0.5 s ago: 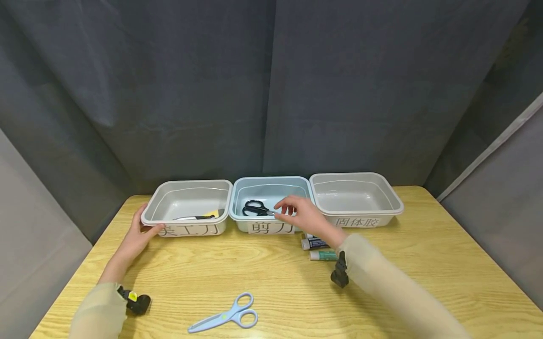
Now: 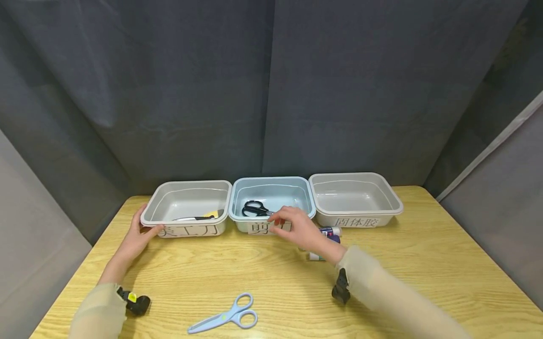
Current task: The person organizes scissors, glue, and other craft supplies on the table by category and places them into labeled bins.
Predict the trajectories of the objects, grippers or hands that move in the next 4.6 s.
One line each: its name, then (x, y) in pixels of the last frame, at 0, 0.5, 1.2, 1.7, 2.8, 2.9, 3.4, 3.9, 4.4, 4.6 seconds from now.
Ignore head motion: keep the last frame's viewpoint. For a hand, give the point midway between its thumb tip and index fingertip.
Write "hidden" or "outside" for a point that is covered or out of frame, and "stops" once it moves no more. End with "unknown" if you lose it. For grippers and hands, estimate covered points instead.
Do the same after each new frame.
light blue scissors: (228, 316) (228, 316) (228, 316) (228, 316) (228, 315) (228, 315) (230, 309) (236, 299) (244, 282) (248, 272)
right hand: (277, 224) (265, 245) (251, 274) (247, 295) (246, 311) (247, 312) (248, 304) (255, 290) (263, 275) (265, 266)

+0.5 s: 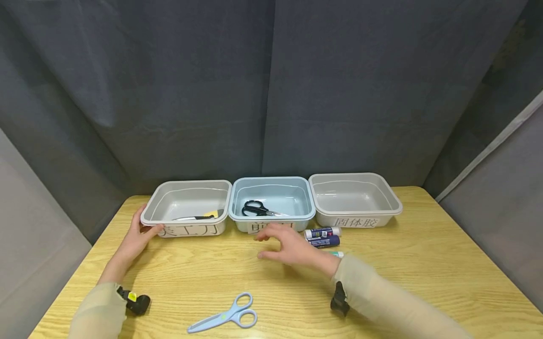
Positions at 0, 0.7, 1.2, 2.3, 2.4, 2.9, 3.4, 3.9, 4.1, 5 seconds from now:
light blue scissors: (228, 315) (228, 315) (228, 315) (228, 315) (228, 315) (230, 309) (236, 299) (243, 281) (248, 271) (259, 236)
right hand: (264, 245) (251, 274) (247, 295) (246, 311) (247, 312) (248, 304) (255, 290) (263, 274) (265, 266) (278, 235)

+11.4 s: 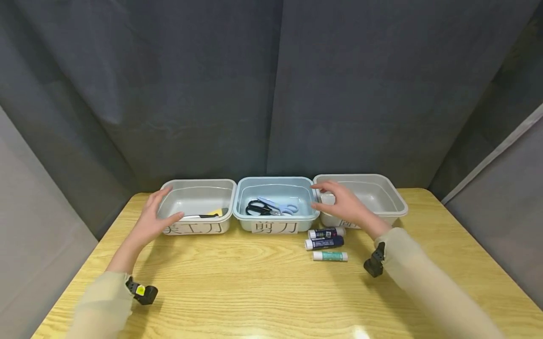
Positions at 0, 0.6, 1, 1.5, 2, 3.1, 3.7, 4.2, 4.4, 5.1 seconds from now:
green and white glue stick: (330, 256) (330, 256) (330, 256) (330, 256) (330, 256) (332, 256) (334, 254) (335, 255) (336, 255) (347, 238)

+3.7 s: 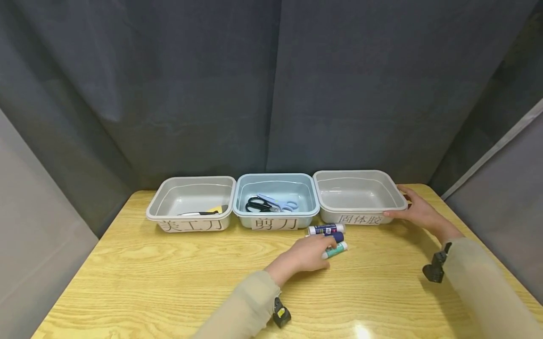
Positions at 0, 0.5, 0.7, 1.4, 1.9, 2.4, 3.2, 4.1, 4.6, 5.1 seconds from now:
green and white glue stick: (333, 250) (335, 251) (336, 252) (346, 234) (351, 213) (348, 201) (356, 202) hidden hidden hidden
left hand: (338, 254) (339, 250) (340, 250) (348, 235) (352, 214) (349, 203) (358, 202) (356, 203) (357, 201) (360, 204)

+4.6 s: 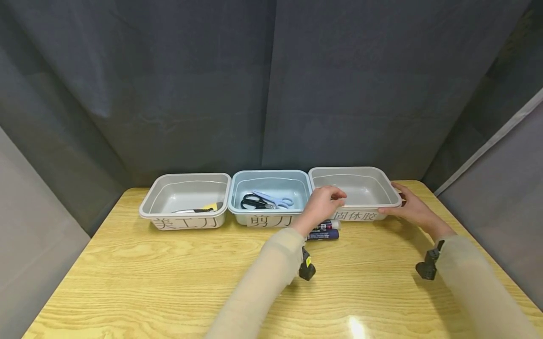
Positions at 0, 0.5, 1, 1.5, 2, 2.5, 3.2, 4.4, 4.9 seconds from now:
dark blue glue stick: (321, 235) (321, 235) (321, 235) (321, 235) (322, 236) (325, 240) (328, 241) (343, 219) (344, 204)
left hand: (352, 198) (356, 201) (357, 219) (346, 235) (340, 238) (338, 241) (337, 240) (351, 220) (351, 205)

